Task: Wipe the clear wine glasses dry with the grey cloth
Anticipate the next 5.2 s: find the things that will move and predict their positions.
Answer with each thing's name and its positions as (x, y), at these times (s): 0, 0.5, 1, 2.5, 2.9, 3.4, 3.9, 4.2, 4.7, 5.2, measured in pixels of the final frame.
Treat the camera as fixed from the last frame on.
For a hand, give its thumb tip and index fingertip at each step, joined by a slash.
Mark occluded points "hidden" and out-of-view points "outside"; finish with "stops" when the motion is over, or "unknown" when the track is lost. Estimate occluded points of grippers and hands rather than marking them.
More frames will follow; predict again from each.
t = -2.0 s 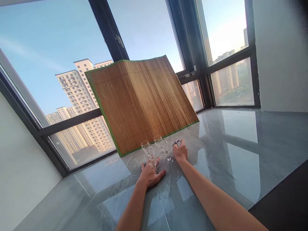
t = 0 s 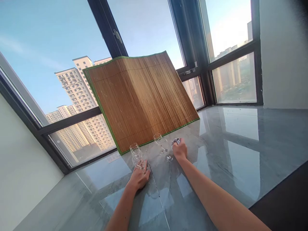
clear wine glass: (138, 160) (119, 169) (112, 175) (115, 182) stops
clear wine glass: (160, 143) (160, 143) (160, 143) (160, 143) (160, 143) (160, 143) (146, 148) (130, 156) (129, 158) (129, 158)
clear wine glass: (134, 158) (113, 165) (109, 172) (109, 176) stops
clear wine glass: (167, 148) (167, 148) (167, 148) (167, 148) (167, 148) (165, 146) (151, 149) (134, 156) (131, 160) (128, 161)
clear wine glass: (136, 152) (120, 160) (116, 165) (116, 168) stops
left hand: (149, 170)/(146, 161) (131, 177)/(131, 166) (127, 182)/(128, 170) (156, 189)/(157, 179) (164, 160)/(164, 155) (172, 154)/(168, 150) (154, 158)/(155, 153) (139, 165)/(141, 160) (136, 168)/(137, 163) (138, 168)/(137, 164)

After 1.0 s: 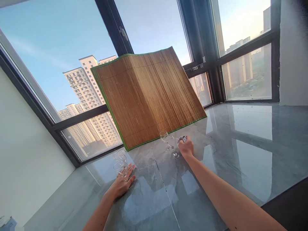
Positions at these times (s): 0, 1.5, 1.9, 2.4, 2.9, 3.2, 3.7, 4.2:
clear wine glass: (120, 169) (123, 175) stops
clear wine glass: (166, 141) (166, 141) (166, 141) (166, 140) (152, 144) (136, 152) stops
clear wine glass: (172, 145) (172, 145) (172, 145) (171, 143) (157, 146) (140, 152) (137, 156) (135, 156)
left hand: (134, 176)/(135, 165) (162, 183)/(164, 175) (170, 157)/(170, 152) (178, 151)/(174, 147) (160, 155)/(161, 150) (145, 160)/(147, 156) (142, 163)/(143, 159) (144, 163)/(143, 160)

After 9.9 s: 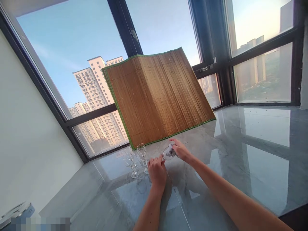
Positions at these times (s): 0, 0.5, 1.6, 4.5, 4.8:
grey cloth: (169, 151) (170, 152) (169, 154) (175, 149) (179, 146)
clear wine glass: (166, 154) (166, 154) (166, 157) (172, 143) (175, 141)
left hand: (162, 161)/(163, 155) (162, 161)/(163, 155) (164, 161)/(166, 160) unknown
right hand: (172, 145)/(169, 141) (173, 146)/(170, 141) (168, 147)/(166, 145) (176, 151)/(176, 143) (180, 147)/(182, 140)

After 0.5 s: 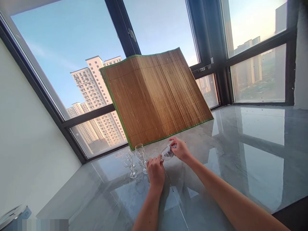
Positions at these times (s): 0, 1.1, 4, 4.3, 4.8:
grey cloth: (168, 152) (167, 154) (174, 149) (178, 146) (172, 139)
clear wine glass: (165, 155) (164, 157) (170, 143) (173, 141) (172, 141)
right hand: (171, 147)/(169, 141) (166, 148)/(164, 145) (174, 151)/(175, 143) (179, 147)/(181, 140) (172, 142)/(176, 130)

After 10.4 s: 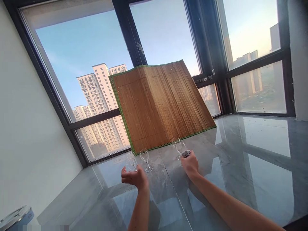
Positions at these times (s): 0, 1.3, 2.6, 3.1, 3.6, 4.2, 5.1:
grey cloth: (186, 154) (187, 146) (165, 164) (165, 167) (164, 167) (174, 155) (168, 164)
clear wine glass: (132, 167) (147, 160) (157, 163) (157, 162) (160, 163) (162, 161) (160, 160)
left hand: (137, 166)/(126, 168) (149, 166)/(143, 159) (156, 169)/(154, 160) (155, 167)/(153, 158) (158, 164)/(157, 157) (161, 170)/(162, 162) (163, 165)/(158, 157)
right hand: (182, 157)/(184, 154) (193, 144)/(189, 139) (162, 170)/(161, 150) (164, 168)/(159, 151) (164, 164)/(159, 152) (173, 150)/(171, 146) (166, 161)/(164, 155)

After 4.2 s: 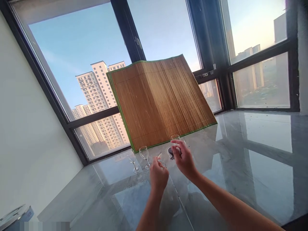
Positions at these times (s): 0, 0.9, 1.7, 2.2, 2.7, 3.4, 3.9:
grey cloth: (174, 152) (168, 161) (165, 167) (168, 164) (170, 167) (167, 171) (169, 167)
clear wine glass: (161, 158) (159, 157) (159, 159) (165, 155) (165, 155) (165, 153) (168, 149)
left hand: (161, 167)/(162, 159) (163, 162)/(158, 154) (156, 165)/(154, 157) (151, 165)/(151, 163) unknown
right hand: (173, 147)/(171, 143) (166, 158)/(164, 152) (165, 166)/(163, 153) (169, 162)/(170, 152) (171, 164)/(171, 162) (169, 168)/(169, 170) (170, 164)/(169, 159)

